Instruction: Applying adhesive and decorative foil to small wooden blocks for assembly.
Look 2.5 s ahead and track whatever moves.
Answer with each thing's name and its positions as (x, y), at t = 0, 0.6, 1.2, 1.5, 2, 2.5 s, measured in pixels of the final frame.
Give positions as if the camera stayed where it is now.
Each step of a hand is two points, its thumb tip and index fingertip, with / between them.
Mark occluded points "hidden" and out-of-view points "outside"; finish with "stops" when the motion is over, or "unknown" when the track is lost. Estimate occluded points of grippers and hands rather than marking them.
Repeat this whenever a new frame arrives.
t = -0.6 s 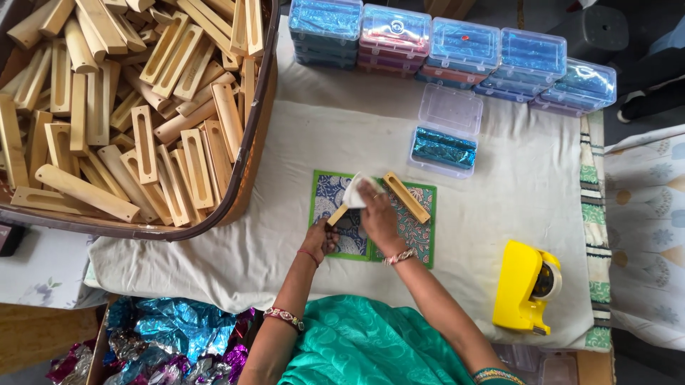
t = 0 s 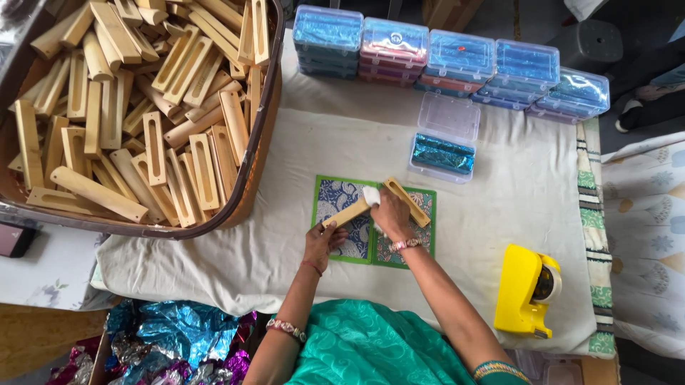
white cloth: (371, 197) (373, 213) (363, 205) (343, 223) (375, 211) (368, 203)
left hand: (333, 221)/(338, 224) (347, 232)/(344, 223) (332, 215)/(348, 221) (324, 223)/(335, 226) (355, 213)/(349, 199) (360, 224)/(364, 207)
right hand: (376, 206)/(379, 197) (377, 217)/(371, 198) (368, 220)/(365, 195) (355, 240)/(338, 216) (384, 213)/(381, 194) (365, 205)/(371, 199)

